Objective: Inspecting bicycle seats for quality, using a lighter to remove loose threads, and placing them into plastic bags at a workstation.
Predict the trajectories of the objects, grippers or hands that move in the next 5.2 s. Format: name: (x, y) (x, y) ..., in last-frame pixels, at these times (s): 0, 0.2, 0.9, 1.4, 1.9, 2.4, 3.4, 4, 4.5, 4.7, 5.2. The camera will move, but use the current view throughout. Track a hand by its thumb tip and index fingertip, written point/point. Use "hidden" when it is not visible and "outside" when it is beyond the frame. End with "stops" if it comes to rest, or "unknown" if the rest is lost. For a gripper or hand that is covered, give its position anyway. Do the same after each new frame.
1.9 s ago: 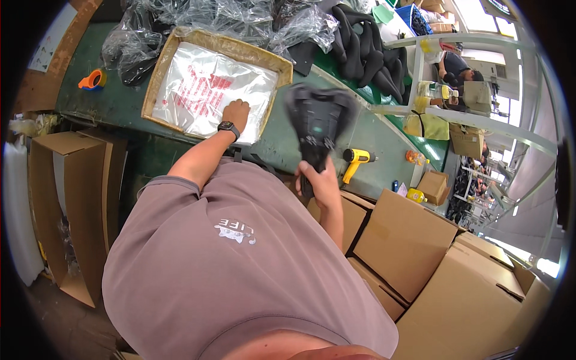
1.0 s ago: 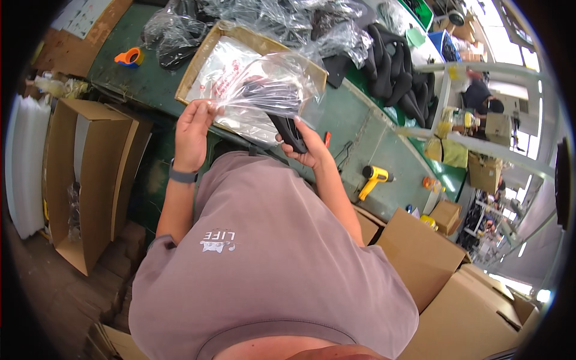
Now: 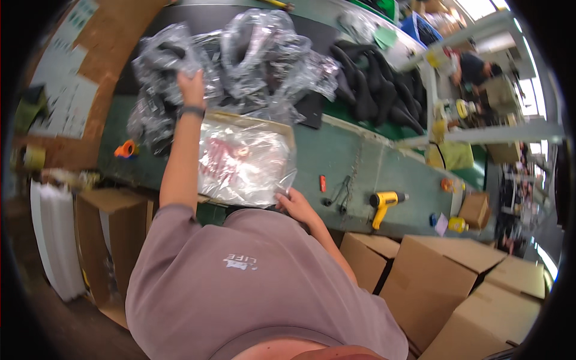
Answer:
black bicycle seat: (169, 59) (178, 51) stops
black bicycle seat: hidden (347, 81) (344, 100) (344, 208) (302, 188) (262, 226) (295, 219) (301, 214) (273, 179) (283, 175) (297, 167)
clear plastic bag: hidden hidden hidden hidden hidden hidden (233, 156) (235, 159) (232, 189) (230, 188) (292, 161)
left hand: (201, 71)/(190, 69) (258, 151)/(256, 138) (262, 165)/(265, 147) (321, 223)/(336, 208) (306, 231)/(307, 185) (258, 135)/(258, 122) (265, 167)/(259, 159) (263, 171)/(261, 171) (222, 190)/(227, 188) (191, 184)/(195, 186) (273, 191)/(274, 188)
right hand: (277, 196)/(278, 191) (313, 178)/(316, 171) (341, 116)/(351, 105) (380, 186)/(382, 176) (334, 188)/(306, 170) (317, 209)/(265, 212) (311, 234)/(316, 215) (303, 229)/(304, 221) (287, 192)/(278, 192) (296, 206)/(284, 190) (289, 187)/(301, 170)

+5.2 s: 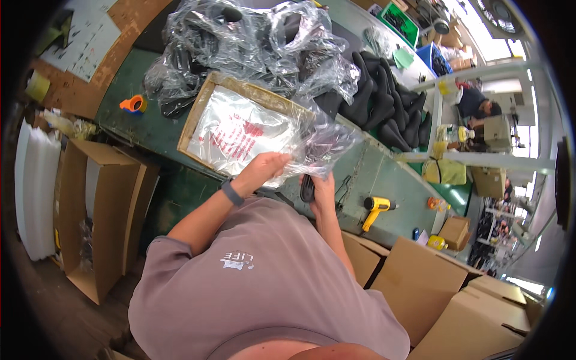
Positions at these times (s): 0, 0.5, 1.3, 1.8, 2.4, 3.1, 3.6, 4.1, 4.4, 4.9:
black bicycle seat: (320, 151) (274, 16) (262, 37) stops
black bicycle seat: (359, 101) (359, 101) (357, 107) (344, 170) (327, 181) (348, 213) (267, 158) (270, 148) (222, 109) (144, 49)
clear plastic bag: (317, 144) (273, 20) (264, 42) stops
clear plastic bag: hidden hidden hidden hidden (248, 139) (241, 132) (240, 132) (253, 145) (237, 114) (144, 51)
left hand: (295, 168)/(294, 167) (239, 48)/(227, 43) (283, 142)/(287, 136) (330, 202)/(341, 195) (321, 157)/(320, 140) (262, 148)/(261, 148) (237, 132)/(240, 134) (215, 161)/(222, 168) (219, 138)/(220, 129) (168, 45)/(171, 43)
right hand: (305, 171)/(315, 157) (326, 154)/(331, 148) (363, 99)/(372, 104) (349, 195)/(326, 184) (339, 204)/(310, 206) (322, 233)/(330, 219) (273, 176)/(281, 152) (276, 161)/(280, 152) (244, 136)/(245, 122) (253, 159)/(260, 150)

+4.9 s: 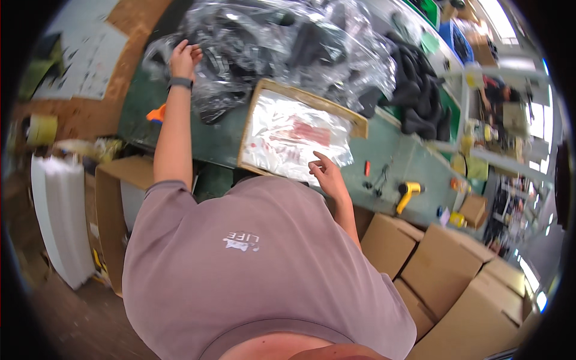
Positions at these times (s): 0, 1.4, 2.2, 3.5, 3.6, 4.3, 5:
black bicycle seat: (167, 56) (156, 67) stops
black bicycle seat: (418, 124) (403, 121) (393, 171) (416, 190) (413, 190) (415, 207) (368, 172)
clear plastic bag: (166, 56) (153, 70) stops
clear plastic bag: hidden hidden hidden hidden hidden (302, 139) (290, 135)
left hand: (194, 46)/(197, 43) (311, 158)/(303, 149) (378, 157)/(379, 128) (421, 172)/(428, 148) (420, 166)/(424, 145) (322, 142)/(317, 142) (307, 141)/(305, 141)
right hand: (311, 165)/(314, 154) (398, 140)/(408, 136) (380, 194)/(405, 179) (377, 208)/(409, 196) (375, 208)/(407, 196) (399, 228)/(396, 216) (363, 189)/(366, 177)

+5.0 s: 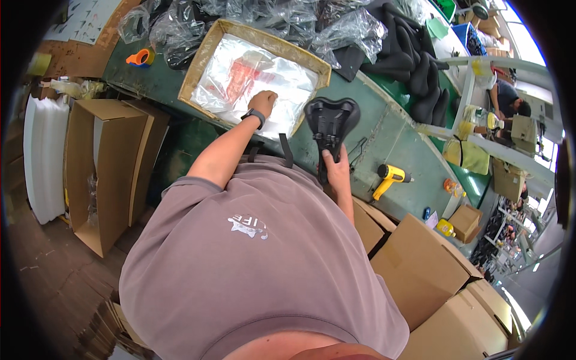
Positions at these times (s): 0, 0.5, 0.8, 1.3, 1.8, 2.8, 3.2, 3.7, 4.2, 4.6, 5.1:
black bicycle seat: (330, 129) (276, 97) (279, 81) (179, 1) outside outside outside hidden hidden hidden hidden
black bicycle seat: (391, 66) (391, 66) (391, 66) (391, 66) (391, 66) (384, 96) (351, 115) (342, 145) (334, 162) (281, 110) (286, 74)
clear plastic bag: (254, 85) (242, 86) (230, 80) (177, 3) outside outside outside hidden hidden hidden hidden
clear plastic bag: hidden hidden hidden hidden hidden hidden (254, 84) (254, 84) (257, 87) (254, 83) (271, 82)
left hand: (274, 96)/(274, 97) (265, 104)/(266, 105) (205, 125)/(216, 130) (182, 6)/(188, 5) (275, 112)/(271, 104) (331, 114)/(330, 96) (351, 99)/(353, 80) (328, 129)/(336, 119) (283, 106)/(282, 107) (266, 87)/(267, 88) (234, 119)/(246, 117)
right hand: (323, 150)/(331, 140) (285, 125)/(303, 98) (281, 101)/(282, 92) (253, 100)/(256, 87) (328, 145)/(335, 139) (365, 117)/(380, 116) (334, 153)/(360, 136) (323, 170)/(337, 162) (318, 180)/(327, 173) (281, 134)/(298, 113) (287, 94)/(286, 91)

